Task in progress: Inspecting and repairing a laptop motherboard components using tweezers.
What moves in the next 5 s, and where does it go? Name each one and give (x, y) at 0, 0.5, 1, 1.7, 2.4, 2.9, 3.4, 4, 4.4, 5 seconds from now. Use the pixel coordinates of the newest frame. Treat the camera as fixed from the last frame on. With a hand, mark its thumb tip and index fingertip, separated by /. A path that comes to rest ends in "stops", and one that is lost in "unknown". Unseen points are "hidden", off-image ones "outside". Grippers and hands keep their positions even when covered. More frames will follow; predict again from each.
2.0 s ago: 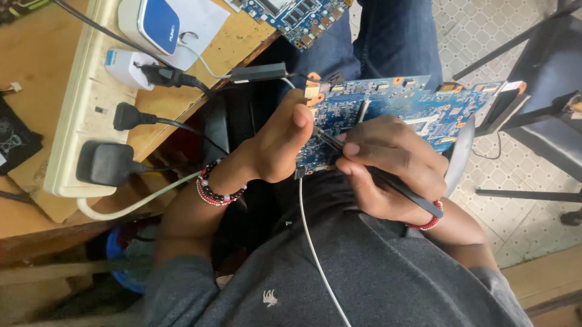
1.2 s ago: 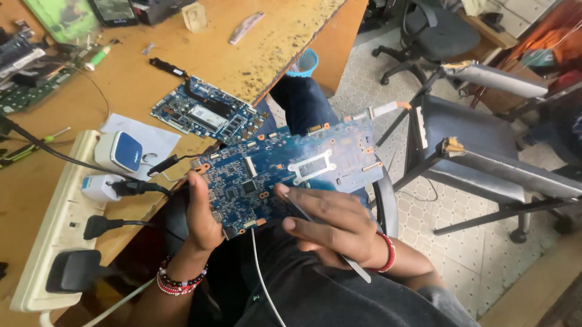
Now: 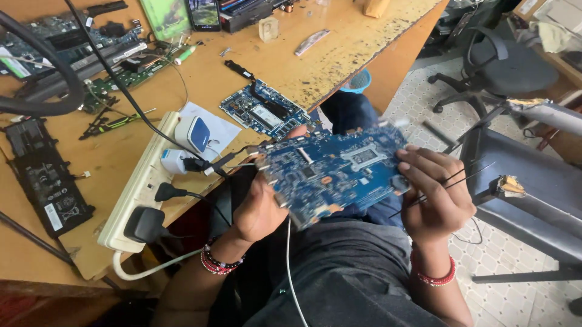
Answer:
large blue laptop motherboard: (333, 170) (342, 167) (335, 174) (320, 166) (314, 167) (311, 168) (311, 168) (317, 163) (315, 160) (314, 156)
black tweezers: (446, 183) (419, 177) (411, 179) (396, 187) (394, 189) (392, 189) (390, 189) (389, 185) (386, 186) (387, 194)
left hand: (255, 183)/(298, 130) (309, 190)/(311, 191) (329, 223)/(334, 186) (311, 189)/(316, 191) (300, 182)/(305, 193) (299, 184)/(305, 193) (298, 184)/(303, 196) (303, 185)/(312, 194) (298, 183)/(315, 188) (297, 181)/(299, 196)
right hand: (405, 169)/(406, 163) (393, 172)/(399, 168) (386, 177)/(388, 170) (371, 188)/(373, 187) (366, 192)/(370, 183) (364, 193)/(370, 187) (363, 192)/(367, 187) (363, 189)/(369, 182) (362, 188)/(369, 186) (362, 191)/(364, 186)

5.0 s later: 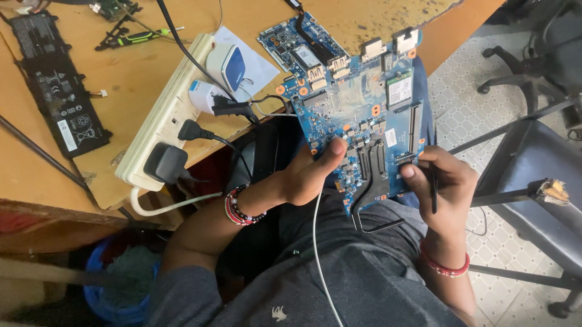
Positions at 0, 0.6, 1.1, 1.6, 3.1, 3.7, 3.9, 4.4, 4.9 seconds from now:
large blue laptop motherboard: (362, 118) (441, 77) (445, 80) (441, 95) (419, 104) (415, 104) (414, 106) (413, 109) (416, 110)
black tweezers: (433, 177) (473, 172) (466, 179) (465, 186) (450, 182) (458, 186) (460, 188) (466, 191) (466, 192)
left hand: (342, 143)/(334, 161) (378, 167)/(364, 87) (379, 158)/(387, 116) (381, 156)/(377, 107) (362, 141)/(368, 98) (359, 139)/(365, 97) (359, 139)/(362, 102) (361, 140)/(368, 100) (362, 140)/(371, 100)
right hand: (404, 168)/(407, 163) (451, 150)/(441, 132) (447, 158)/(439, 144) (445, 161)/(440, 142) (428, 158)/(421, 149) (447, 158)/(422, 148) (451, 160)/(430, 175) (454, 159)/(429, 170) (454, 159)/(427, 167)

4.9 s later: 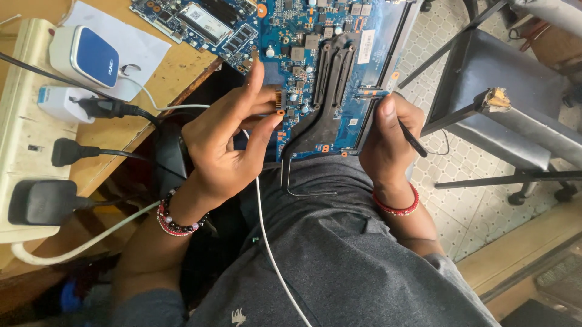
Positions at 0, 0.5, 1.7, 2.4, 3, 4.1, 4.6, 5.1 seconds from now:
large blue laptop motherboard: (332, 55) (334, 52) (357, 36) (355, 39) (367, 42) (364, 48) stops
black tweezers: (410, 136) (412, 136) (431, 129) (424, 137) (423, 148) stops
left hand: (276, 108)/(258, 57) (277, 111)/(257, 60) (231, 115)/(241, 111) (322, 162)/(299, 78) (308, 148)/(305, 102) (299, 142)/(307, 115) (303, 144)/(307, 117) (303, 145)/(305, 119)
right hand: (391, 102)/(367, 117) (395, 101)/(366, 100) (413, 90)/(387, 107) (410, 99)/(389, 120) (416, 113)/(393, 123) (415, 116)/(383, 114) (414, 118)/(380, 112) (414, 120)/(384, 120)

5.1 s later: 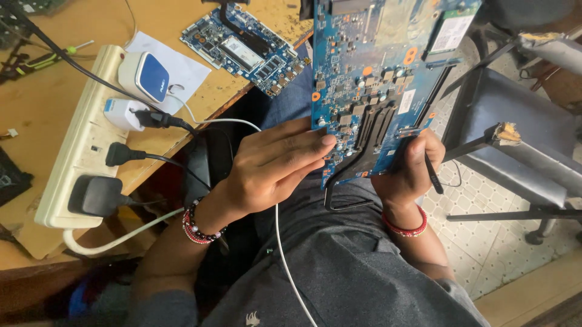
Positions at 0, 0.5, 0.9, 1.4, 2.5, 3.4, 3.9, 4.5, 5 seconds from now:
large blue laptop motherboard: (380, 82) (366, 92) (365, 98) (362, 94) (364, 88) (368, 84) (389, 76) (388, 76) (368, 80)
black tweezers: (432, 173) (424, 182) (422, 184) (421, 184) (421, 182) (422, 181) (431, 180) (431, 180) (439, 160)
left hand: (325, 160)/(330, 137) (322, 164)/(323, 148) (323, 167)/(325, 152) (321, 165)/(322, 150) (320, 164)/(323, 140) (318, 161)/(320, 130) (323, 159)/(332, 127) (322, 160)/(319, 118) (319, 184)/(321, 130)
right hand: (424, 145)/(397, 144) (415, 154)/(386, 145) (415, 158)/(387, 149) (413, 156)/(385, 148) (412, 153)/(385, 152) (413, 153)/(386, 141) (425, 154)/(398, 160) (422, 153)/(395, 144) (423, 137)/(402, 154)

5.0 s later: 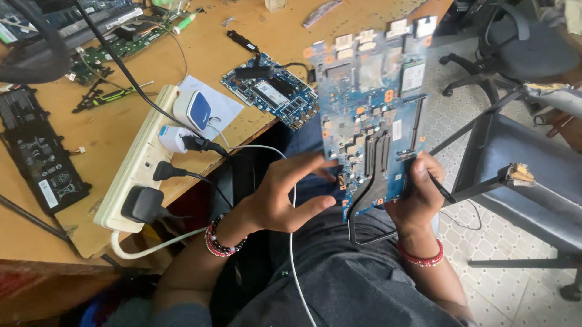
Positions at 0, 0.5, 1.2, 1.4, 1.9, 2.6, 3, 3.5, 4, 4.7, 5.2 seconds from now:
large blue laptop motherboard: (373, 118) (309, 166) (304, 145) (288, 129) (285, 134) (286, 134) (285, 135) (281, 142) (269, 145) (271, 152) (267, 154)
black tweezers: (439, 186) (410, 186) (458, 163) (488, 153) (494, 158) (495, 165) (491, 164) (505, 160) (563, 193) (546, 193) (530, 189)
left hand: (331, 201)/(332, 155) (314, 193)/(326, 167) (297, 167)/(306, 151) (275, 152)/(275, 126) (276, 161)/(277, 137) (276, 162)/(275, 133) (275, 162)/(274, 132) (278, 171)/(274, 138) (263, 171)/(250, 133) (264, 180)/(265, 148) (265, 183)/(263, 151)
right hand: (423, 165)/(407, 181) (379, 177)/(380, 188) (413, 160)/(424, 143) (449, 141)/(465, 119) (453, 145)/(483, 116) (458, 156)/(485, 123) (456, 154)/(481, 122) (471, 143)/(498, 130) (578, 236)/(577, 177) (556, 222)/(550, 175) (537, 208)/(547, 167)

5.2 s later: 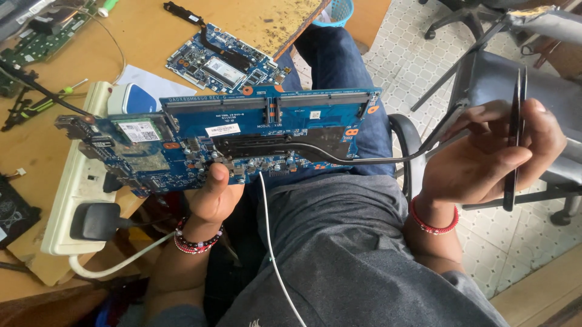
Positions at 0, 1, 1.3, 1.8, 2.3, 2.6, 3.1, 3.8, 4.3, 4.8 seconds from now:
large blue laptop motherboard: (220, 138) (212, 144) (200, 138) (218, 161) (219, 160) (221, 160) (222, 167) (223, 173) (219, 157) (215, 154)
black tweezers: (515, 138) (492, 135) (471, 125) (466, 135) (482, 129) (476, 123) (477, 126) (478, 129) (470, 109) (448, 108)
left hand: (223, 171)/(215, 135) (223, 175)/(206, 127) (209, 172)/(196, 129) (228, 181)/(216, 141) (230, 181)/(225, 143) (228, 183)/(215, 137) (237, 188)/(210, 147) (244, 198)/(224, 152) (232, 185)/(215, 145) (234, 181)/(189, 139)
right hand: (523, 161)/(534, 110) (491, 139)/(515, 111) (469, 121)/(474, 111) (456, 121)/(459, 118) (480, 123)/(475, 121) (471, 113)/(465, 115) (473, 115)/(471, 116) (480, 123)/(475, 125) (465, 102)/(463, 99) (443, 103)/(444, 95)

